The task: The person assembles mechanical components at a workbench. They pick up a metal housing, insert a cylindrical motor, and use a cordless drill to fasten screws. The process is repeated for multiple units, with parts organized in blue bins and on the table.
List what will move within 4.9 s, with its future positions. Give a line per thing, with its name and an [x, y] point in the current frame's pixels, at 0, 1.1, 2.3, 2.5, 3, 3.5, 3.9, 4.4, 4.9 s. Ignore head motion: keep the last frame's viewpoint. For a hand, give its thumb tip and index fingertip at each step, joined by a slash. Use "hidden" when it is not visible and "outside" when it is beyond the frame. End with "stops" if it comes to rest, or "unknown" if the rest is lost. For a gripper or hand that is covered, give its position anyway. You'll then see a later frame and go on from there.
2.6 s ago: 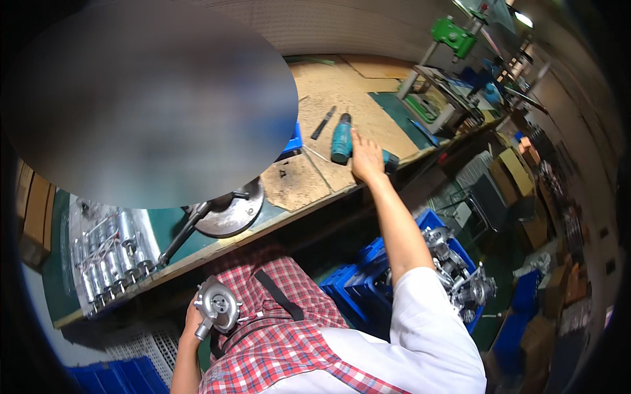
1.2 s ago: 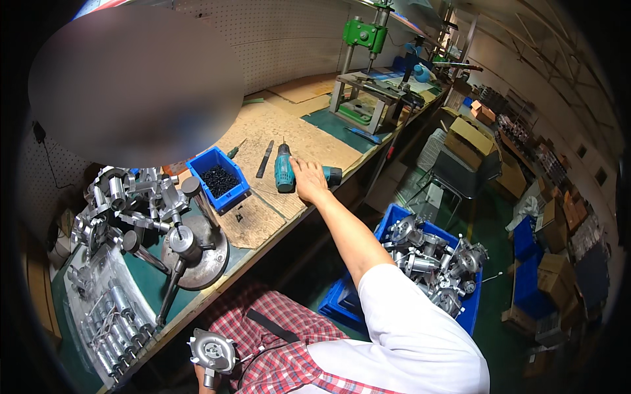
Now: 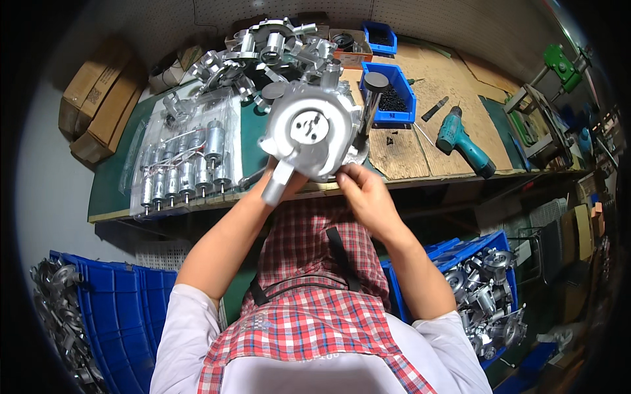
silver metal housing with motor: [309, 130] [326, 92] [325, 94] [326, 95] [322, 90] stops
teal cordless drill: [460, 141] [460, 141] [460, 141] [460, 141] [458, 137] [470, 53] outside outside outside
metal fixture lever: [252, 178] hidden [343, 175] [363, 177] [376, 163] stops
left hand: [322, 154]/[323, 134] [332, 125]/[330, 107] [344, 118]/[334, 112] [342, 120]/[335, 111] [329, 148]/[316, 134] [336, 54]/[325, 4] [374, 40]/[358, 22] [368, 43]/[353, 31] [361, 39]/[351, 31]
right hand: [338, 175]/[333, 171] [270, 189]/[271, 186] [355, 201]/[350, 190] [391, 186]/[390, 167] [460, 151]/[470, 129] [465, 84]/[463, 65] [391, 18]/outside [383, 20]/[391, 2] [382, 10]/outside

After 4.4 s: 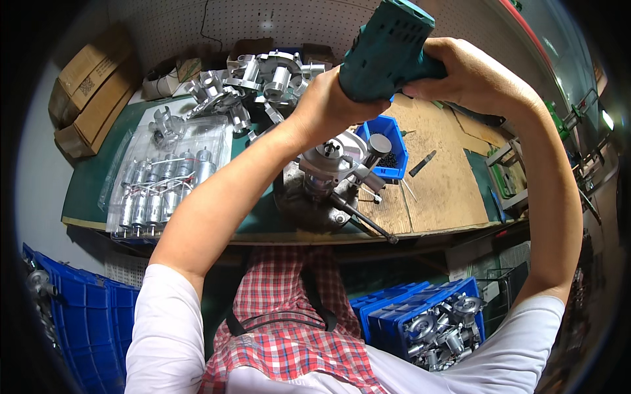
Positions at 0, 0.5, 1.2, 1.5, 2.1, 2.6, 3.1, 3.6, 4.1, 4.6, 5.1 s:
teal cordless drill: [391, 54] [380, 53] [381, 53] [381, 45] [401, 52] [395, 55] [396, 59] [403, 44] [389, 56] [388, 61] [394, 64]
left hand: [385, 107]/[370, 88] [379, 101]/[368, 88] [379, 101]/[365, 82] [375, 94]/[361, 70] [393, 106]/[385, 80] [391, 107]/[379, 91] [390, 105]/[374, 77] [393, 90]/[373, 64] [380, 114]/[372, 76] [381, 125]/[378, 113] [387, 127]/[378, 95]
right hand: [409, 91]/[419, 70] [403, 72]/[414, 37] [403, 79]/[416, 45] [388, 70]/[402, 24] [409, 76]/[421, 33] [410, 74]/[426, 43] [412, 73]/[424, 36] [395, 68]/[402, 18] [397, 76]/[408, 27] [418, 87]/[423, 35] [418, 87]/[429, 50]

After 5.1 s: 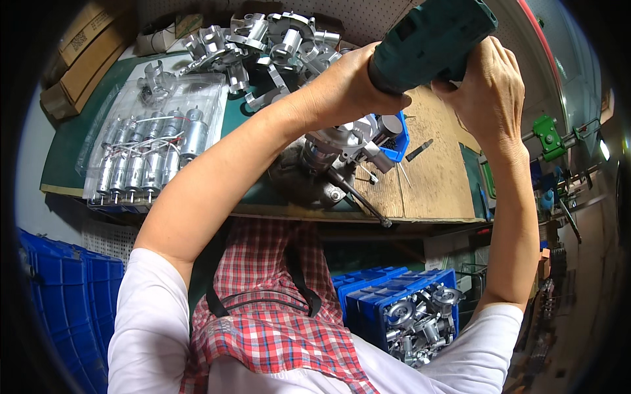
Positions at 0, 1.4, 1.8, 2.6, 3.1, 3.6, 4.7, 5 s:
silver metal housing with motor: [342, 133] [342, 133] [342, 133] [342, 133] [343, 122] [345, 127] [472, 307] [465, 338]
teal cordless drill: [434, 47] [504, 116] [446, 172] [442, 188] stops
metal fixture lever: [360, 198] [360, 198] [346, 192] [291, 183] hidden hidden [287, 205] [287, 205]
left hand: [407, 109]/[401, 75] [437, 54]/[465, 32] [382, 241]/[400, 226] [297, 219]/[295, 206] [333, 164]/[329, 158] [340, 165]/[333, 153] [327, 301]/[344, 262] [284, 235]/[282, 194]
right hand: [441, 75]/[464, 43] [484, 114]/[506, 93] [444, 181]/[460, 160] [426, 170]/[429, 160] [342, 160]/[319, 177] [350, 172]/[328, 187] [448, 303]/[457, 299] [451, 339]/[461, 340]

